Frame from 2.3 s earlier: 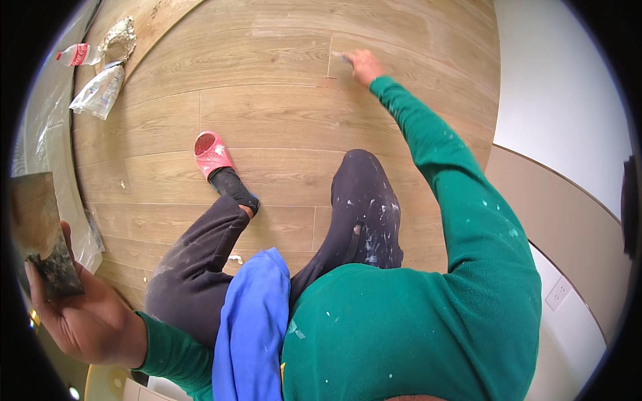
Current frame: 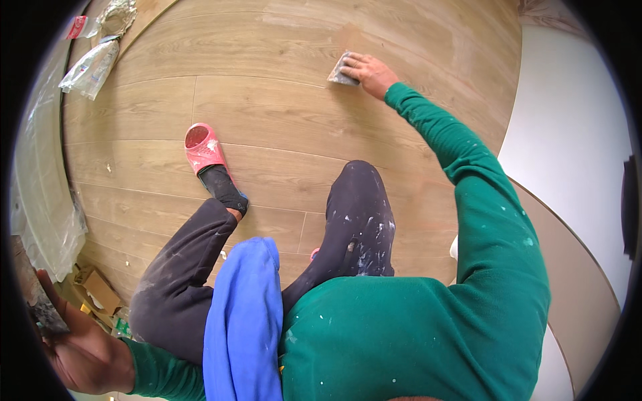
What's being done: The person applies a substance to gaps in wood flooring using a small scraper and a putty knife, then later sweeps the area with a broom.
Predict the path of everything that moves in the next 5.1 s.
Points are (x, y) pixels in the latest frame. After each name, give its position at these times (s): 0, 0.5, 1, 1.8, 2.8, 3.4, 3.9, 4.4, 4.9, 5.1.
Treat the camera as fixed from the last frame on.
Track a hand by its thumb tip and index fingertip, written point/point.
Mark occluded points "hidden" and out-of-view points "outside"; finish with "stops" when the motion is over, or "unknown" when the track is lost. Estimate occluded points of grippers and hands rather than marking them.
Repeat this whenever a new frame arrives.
dark metal scraper blade: (343, 70) (353, 21) (334, 95) (328, 44) (358, 50) (403, 101) (361, 94) (307, 80) (422, 108) (423, 108)
right hand: (361, 77)/(346, 69) (364, 29)/(361, 27) (340, 100)/(337, 91) (334, 53)/(333, 48) (368, 65)/(359, 55) (394, 105)/(394, 106) (359, 103)/(359, 95) (312, 86)/(314, 84) (422, 111)/(423, 109) (417, 111)/(418, 110)

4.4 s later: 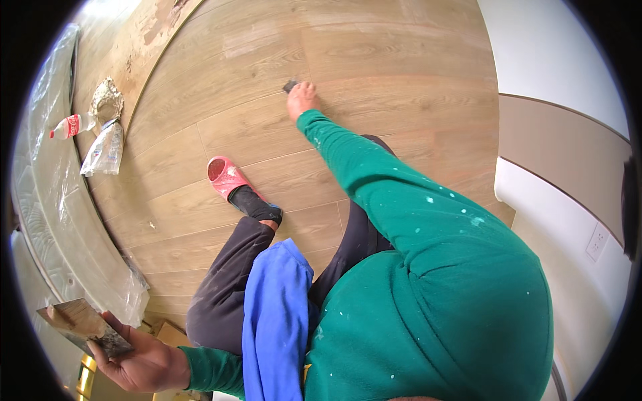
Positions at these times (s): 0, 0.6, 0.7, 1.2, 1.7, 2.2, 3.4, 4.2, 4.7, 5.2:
metal scraper blade loaded with tan filler: (85, 329) (90, 324) (93, 330) (78, 292) (300, 376) (324, 381) outside outside outside (270, 92)
dark metal scraper blade: (291, 87) (405, 67) (406, 67) (311, 91) (435, 302) (480, 375) (352, 346) (356, 363) (331, 378) (288, 86)
left hand: (93, 349)/(83, 328) (95, 342)/(88, 321) (98, 346)/(90, 324) (84, 321)/(77, 296) (259, 332)/(249, 349) (313, 352)/(303, 332) (321, 384)/(310, 370) (336, 399)/(312, 385) (317, 380)/(285, 362) (221, 330)/(177, 336)
right hand: (296, 90)/(299, 88) (406, 70)/(407, 67) (402, 71)/(402, 71) (313, 101)/(311, 101) (424, 262)/(401, 260) (464, 334)/(463, 329) (376, 314)/(341, 338) (379, 348)/(348, 344) (347, 342)/(320, 335) (291, 87)/(289, 85)

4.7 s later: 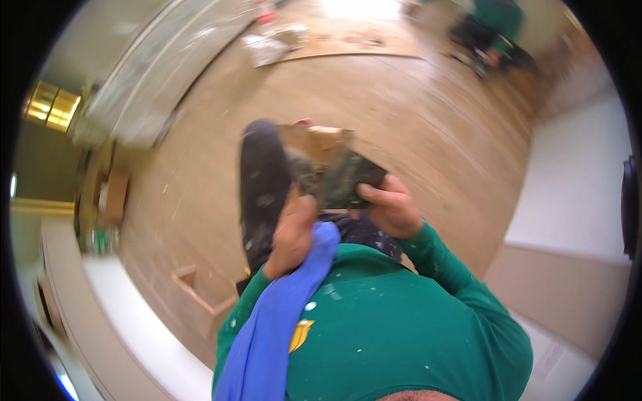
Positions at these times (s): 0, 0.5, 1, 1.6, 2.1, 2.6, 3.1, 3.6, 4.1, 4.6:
metal scraper blade loaded with tan filler: (303, 158) (381, 132) (385, 122) (385, 122) (385, 122) (385, 122) (385, 122) (385, 122) hidden hidden
dark metal scraper blade: (351, 178) (391, 138) (389, 127) (389, 127) (389, 127) (389, 127) (389, 127) hidden hidden hidden
blue cloth: (273, 316) (273, 316) (273, 316) (324, 399) (385, 240) (149, 275) (473, 142) (468, 219) outside outside
left hand: (311, 200)/(316, 165) (274, 140)/(260, 106) (279, 109)/(274, 86) (274, 151)/(272, 154) (233, 167)/(241, 175) (210, 249)/(217, 252) (159, 214)/(168, 218) (161, 45)/(164, 56) outside outside
right hand: (369, 184)/(352, 175) (390, 143)/(390, 142) (389, 161)/(389, 166) (51, 86)/(55, 140) unknown

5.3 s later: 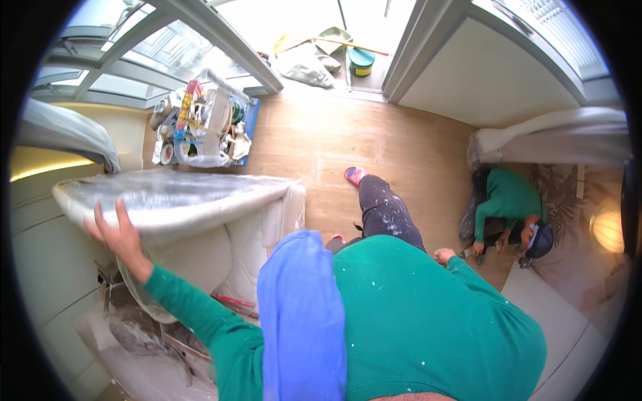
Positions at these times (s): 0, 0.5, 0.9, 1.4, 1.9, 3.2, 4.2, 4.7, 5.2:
straw broom with orange handle: (319, 39) (319, 39) (319, 39) (319, 39) (319, 39) (311, 28) (333, 229) (302, 266) (304, 315)
left hand: (120, 195)/(103, 194) (114, 207)/(97, 200) (116, 222)/(97, 228) (123, 195)/(111, 212) (120, 212)/(115, 235) (131, 235)/(126, 267) (128, 199)/(119, 233) (132, 214)/(118, 233) (419, 253)/(417, 256)
right hand: (437, 257)/(437, 256) (407, 104)/(406, 105) (361, 70)/(361, 72) (367, 61)/(367, 63) (383, 61)/(386, 55) outside (281, 127)/(276, 127) (258, 191)/(249, 187) (271, 270)/(265, 265)

